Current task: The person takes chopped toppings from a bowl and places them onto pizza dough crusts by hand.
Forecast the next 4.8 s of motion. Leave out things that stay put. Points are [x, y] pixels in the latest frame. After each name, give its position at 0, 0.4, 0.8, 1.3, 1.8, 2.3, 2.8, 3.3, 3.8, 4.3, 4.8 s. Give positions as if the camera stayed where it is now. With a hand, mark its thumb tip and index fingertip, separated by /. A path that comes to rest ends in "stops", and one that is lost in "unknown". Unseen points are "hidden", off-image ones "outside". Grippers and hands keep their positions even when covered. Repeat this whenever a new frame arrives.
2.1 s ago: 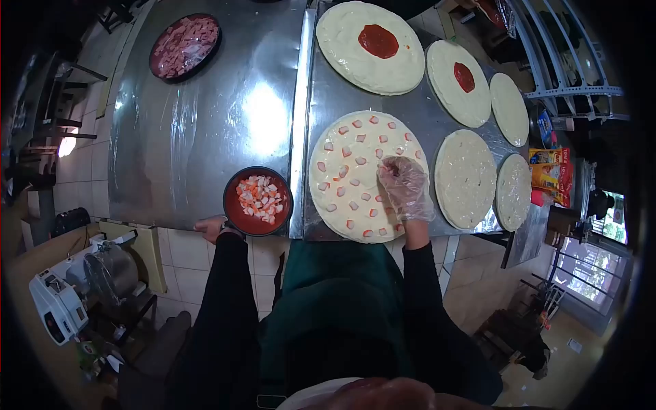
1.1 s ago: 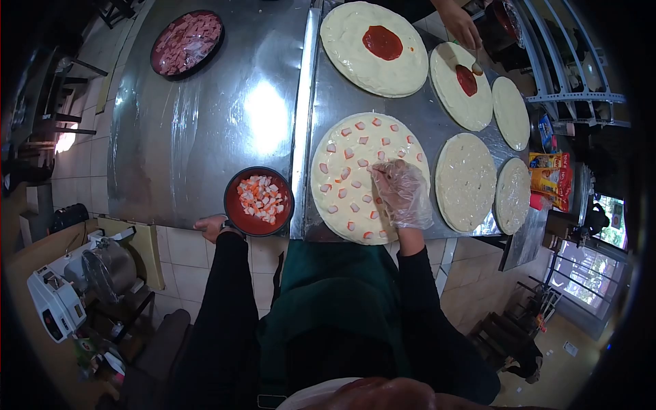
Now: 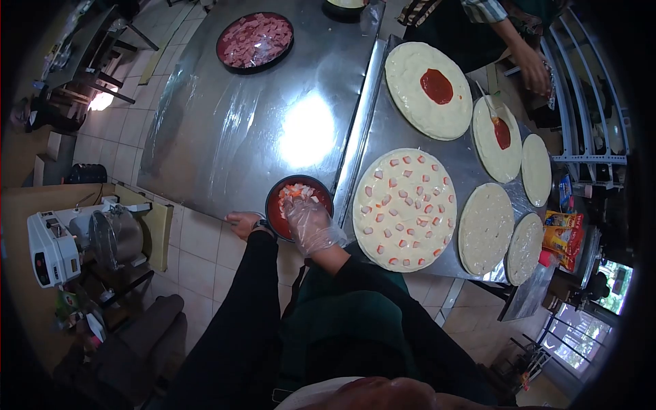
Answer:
pinch of chopped crab stick: hidden hidden [304, 209] [364, 219] [404, 211] hidden hidden hidden hidden hidden hidden
right hand: [294, 213]/[290, 200] [296, 215]/[296, 210] [303, 213]/[299, 205] [365, 221]/[364, 210] [405, 216]/[404, 211] [425, 218]/[427, 208] [339, 226]/[337, 219] [309, 225]/[309, 220] [307, 222]/[305, 217] [413, 222]/[413, 219] [420, 218]/[418, 212]

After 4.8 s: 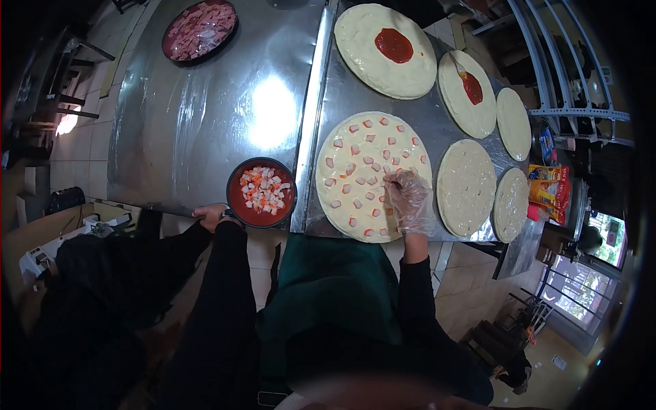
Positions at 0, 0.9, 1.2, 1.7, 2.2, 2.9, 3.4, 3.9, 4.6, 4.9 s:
red and black bowl of chopped toppings: [261, 192] [259, 191] [252, 211] [331, 212] [260, 228] [281, 234] [324, 235] [338, 244] [274, 236] [267, 245]
left hand: [193, 214]/[205, 218] [195, 202]/[207, 206] [198, 200]/[207, 204] [270, 254]/[258, 215] [264, 287]/[262, 289] [259, 271]/[239, 237] [303, 252]/[285, 229] [328, 254]/[308, 231] [251, 263]/[244, 240] [241, 275]/[237, 253]
right hand: [391, 184]/[388, 178] [263, 230]/[262, 222] [271, 255]/[263, 242] [330, 285]/[323, 269] [295, 289]/[283, 275] [267, 293]/[262, 280] [328, 307]/[317, 290] [358, 276]/[352, 264] [418, 197]/[417, 192] [422, 190]/[423, 188]

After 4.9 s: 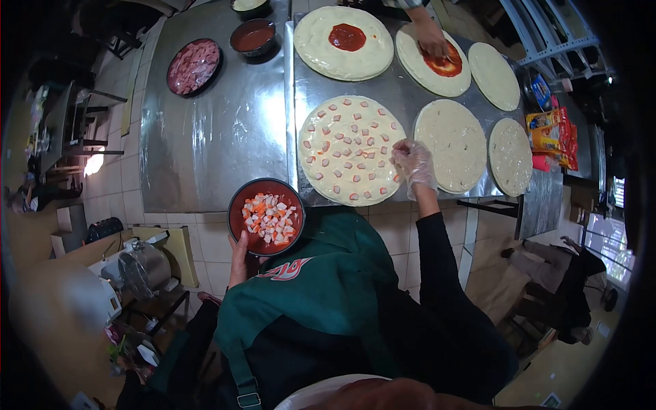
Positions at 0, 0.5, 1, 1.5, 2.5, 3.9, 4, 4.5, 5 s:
red and black bowl of chopped toppings: [266, 216] [255, 231] [259, 231] [293, 220] [295, 217] [260, 225] [260, 224] [252, 232] [253, 222]
left hand: [240, 232]/[242, 222] [233, 252]/[237, 239] [237, 250]/[241, 237] [269, 233]/[257, 217] [280, 235]/[261, 219] [247, 248]/[243, 234] [248, 247]/[242, 235] [231, 254]/[229, 239] [230, 241]/[229, 231]
right hand: [391, 151]/[393, 150] [342, 127]/[343, 122] [344, 129]/[344, 123] [298, 248]/[293, 239] [291, 257]/[291, 250] [264, 252]/[251, 245] [261, 255]/[248, 249] [356, 181]/[353, 172] [344, 185]/[344, 181]

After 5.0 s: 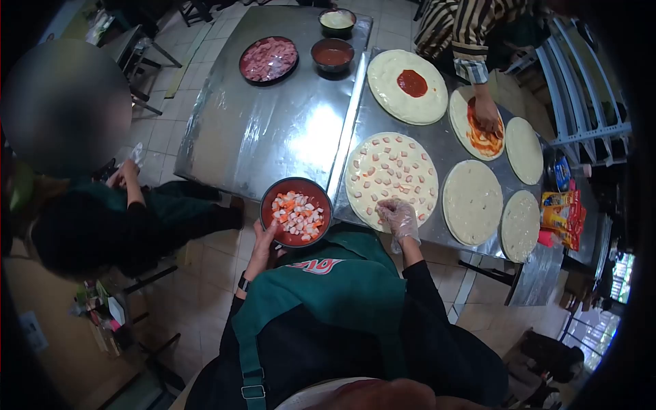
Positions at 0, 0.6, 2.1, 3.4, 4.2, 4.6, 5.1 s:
red and black bowl of chopped toppings: [296, 212] [291, 216] [300, 224] [362, 235] [380, 230] [350, 225] [328, 233]
left hand: [272, 221]/[269, 213] [268, 225]/[266, 218] [277, 233]/[275, 224] [349, 240]/[333, 223] [368, 236]/[351, 219] [337, 233]/[322, 221] [312, 243]/[300, 234]
right hand: [379, 208]/[379, 205] [373, 198]/[376, 199] [390, 212]/[395, 212] [361, 260]/[359, 253] [392, 249]/[388, 242] [416, 160]/[418, 158] [424, 163]/[425, 159]

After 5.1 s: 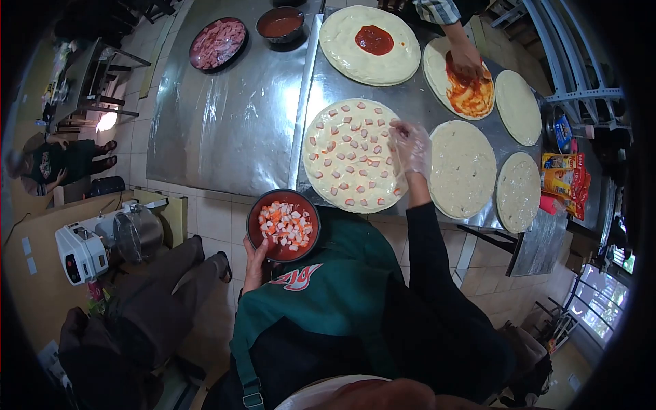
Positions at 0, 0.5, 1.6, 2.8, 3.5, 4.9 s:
red and black bowl of chopped toppings: [284, 225] [319, 218] [317, 224] [244, 207] [213, 193] [248, 207]
left hand: [264, 240]/[256, 228] [302, 229]/[284, 210] [304, 242]/[301, 218] [227, 226]/[226, 215] [194, 212]/[199, 202] [229, 230]/[234, 214]
right hand: [391, 131]/[393, 126] [336, 233]/[336, 225] [308, 249]/[312, 236] [403, 199]/[405, 191] [419, 191]/[421, 183] [414, 180]/[414, 170]

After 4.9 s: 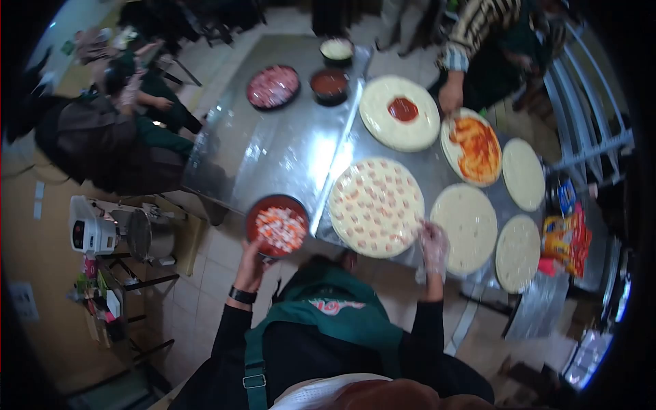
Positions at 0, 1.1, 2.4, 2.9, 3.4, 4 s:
red and black bowl of chopped toppings: [278, 225] [343, 255] [311, 300] [367, 271] [377, 241] [245, 272]
left hand: [258, 239]/[263, 230] [194, 309]/[200, 306] [280, 287]/[302, 287] [343, 271]/[346, 263] [362, 247]/[360, 234] [237, 294]/[244, 273]
right hand: [419, 230]/[421, 223] [348, 281]/[354, 266] [326, 314]/[343, 292] [389, 278]/[397, 255] [445, 233]/[439, 223] [373, 207]/[365, 203]

